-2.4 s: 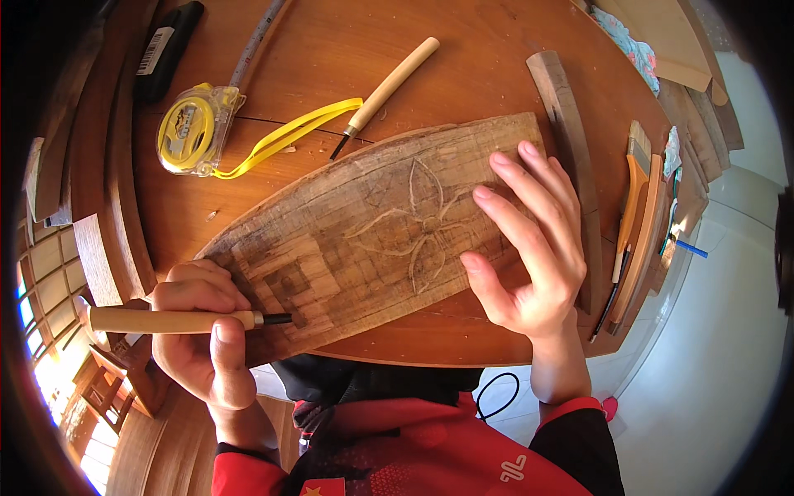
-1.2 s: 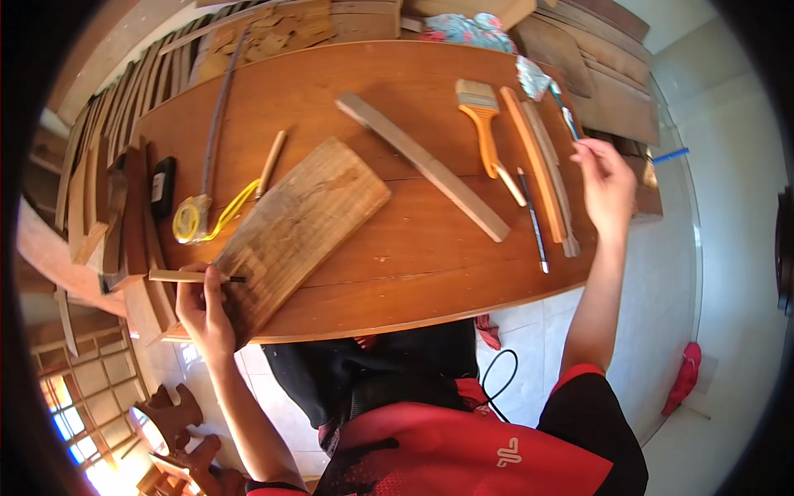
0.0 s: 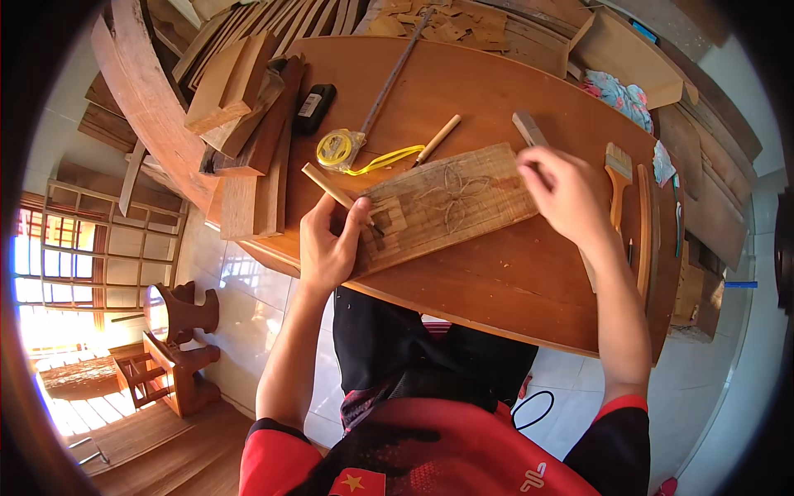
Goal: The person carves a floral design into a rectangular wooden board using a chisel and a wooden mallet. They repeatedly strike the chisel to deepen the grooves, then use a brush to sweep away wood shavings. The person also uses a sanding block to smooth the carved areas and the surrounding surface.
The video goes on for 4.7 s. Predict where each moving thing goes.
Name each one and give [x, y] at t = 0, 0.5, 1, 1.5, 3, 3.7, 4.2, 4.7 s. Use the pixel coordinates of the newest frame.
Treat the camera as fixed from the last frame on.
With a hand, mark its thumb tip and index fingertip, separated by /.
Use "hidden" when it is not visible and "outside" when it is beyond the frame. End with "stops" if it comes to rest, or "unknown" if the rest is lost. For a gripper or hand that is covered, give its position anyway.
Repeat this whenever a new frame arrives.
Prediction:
wooden-handled chisel with a narrow dark tip: [341, 197] [346, 198] [342, 198] [357, 165] [587, 181] [595, 189] stops
wooden-handled chisel with a thin dark blade: [437, 140] [444, 135] [526, 144] [632, 213] [623, 239] [622, 246] stops
pale-handled chisel with a flat blade: [623, 247] [623, 247] [623, 247] [623, 247] [623, 247] [683, 256] [677, 281] [618, 292]
left hand: [362, 201]/[358, 208] [370, 205]/[364, 215] [363, 201]/[360, 213] [377, 171]/[380, 182] [597, 201]/[591, 194] [626, 215]/[625, 209] [641, 228]/[642, 221] [563, 205]/[566, 193]
right hand: [528, 171]/[530, 167] [465, 128]/[462, 121] [554, 158]/[552, 145] [643, 233]/[645, 222] [612, 254]/[617, 256] [675, 283]/[683, 281] [662, 300]/[676, 296] [620, 300]/[634, 290]

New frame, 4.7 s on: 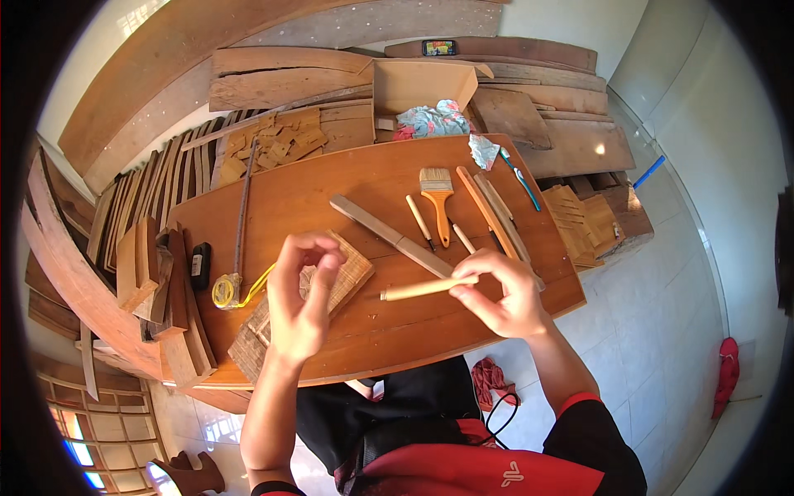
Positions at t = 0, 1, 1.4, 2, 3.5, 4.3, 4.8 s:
pale-handled chisel with a flat blade: [428, 288] [287, 242] [315, 221] [324, 221] [330, 225] [335, 227] [327, 223]
long wooden stick used as a mallet: [398, 241] [398, 241] [393, 225] [405, 237] stops
left hand: [337, 261]/[340, 251] [288, 245]/[291, 247] [320, 220]/[324, 220] [331, 220]/[340, 217] [334, 219]/[343, 216] [338, 226]/[343, 223] [329, 220]/[340, 214]
right hand: [455, 289]/[458, 274] [394, 245]/[396, 221] [389, 223]/[392, 219] [409, 230]/[405, 236] [412, 223]/[407, 224] [414, 221]/[412, 230] [412, 224]/[410, 234]

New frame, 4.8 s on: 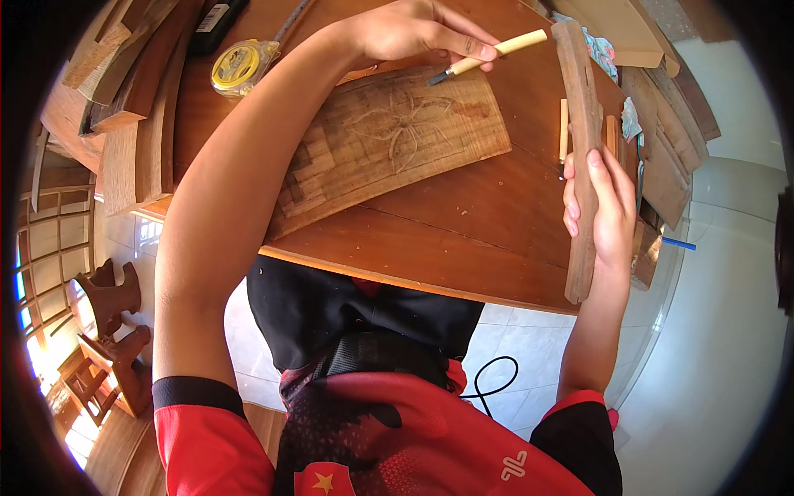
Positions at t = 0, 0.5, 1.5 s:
long wooden stick used as a mallet: [587, 159] [603, 159] [612, 159]
right hand: [594, 150]/[573, 152] [615, 153]/[588, 146] [621, 154]/[592, 141]

